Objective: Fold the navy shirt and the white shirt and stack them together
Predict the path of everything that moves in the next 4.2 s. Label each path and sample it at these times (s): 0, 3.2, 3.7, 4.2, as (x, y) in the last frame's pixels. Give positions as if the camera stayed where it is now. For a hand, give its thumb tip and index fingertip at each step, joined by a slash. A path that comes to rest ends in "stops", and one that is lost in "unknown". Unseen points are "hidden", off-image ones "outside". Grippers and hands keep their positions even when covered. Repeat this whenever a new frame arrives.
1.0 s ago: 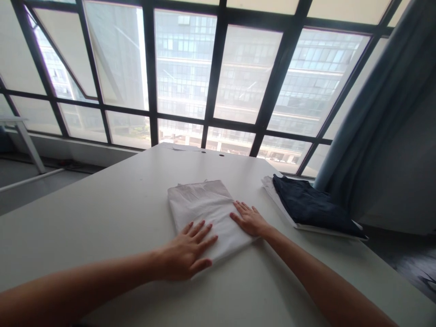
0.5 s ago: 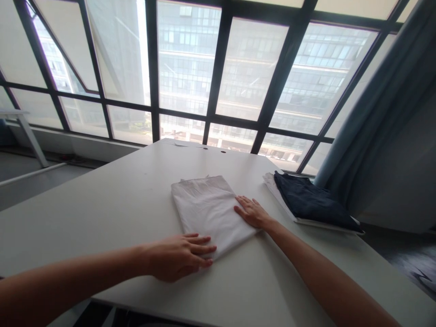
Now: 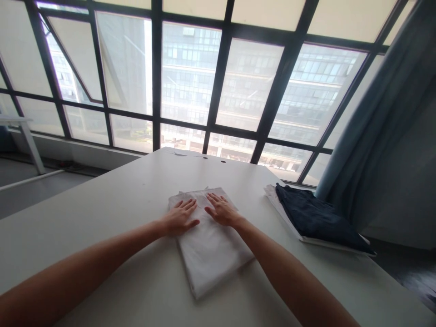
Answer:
folded white shirt: (211, 238) (316, 206) (315, 207) (302, 207)
left hand: (200, 221)/(200, 206) (184, 209)/(182, 201) stops
right hand: (206, 208)/(207, 196) (280, 196)/(288, 193) (282, 210)/(285, 205) (254, 207)/(260, 198)

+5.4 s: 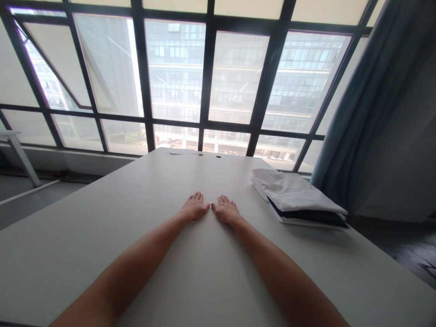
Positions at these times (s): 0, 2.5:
left hand: (208, 204)/(202, 195) outside
right hand: (212, 203)/(219, 196) (203, 232)/(202, 225)

